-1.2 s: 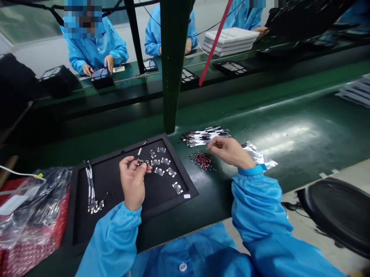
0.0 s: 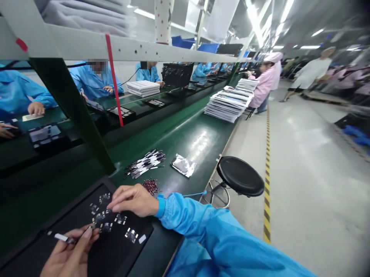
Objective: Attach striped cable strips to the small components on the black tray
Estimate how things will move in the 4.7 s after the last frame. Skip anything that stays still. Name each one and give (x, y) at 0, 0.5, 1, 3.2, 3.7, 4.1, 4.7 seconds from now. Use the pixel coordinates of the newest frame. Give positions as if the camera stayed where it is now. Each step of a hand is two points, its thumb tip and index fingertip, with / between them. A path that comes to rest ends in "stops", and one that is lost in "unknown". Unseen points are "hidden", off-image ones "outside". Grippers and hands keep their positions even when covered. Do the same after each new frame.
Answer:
black-and-white cable strip with small circuit board: (67, 239) (88, 228) (93, 230) (75, 233) (85, 235) (87, 234) (88, 233)
left hand: (88, 231)/(82, 231) (103, 234)/(102, 227) unknown
right hand: (110, 214)/(107, 210) (103, 236)/(94, 219) (104, 240)/(95, 230) (106, 230)/(109, 228) (111, 234)/(112, 237) stops

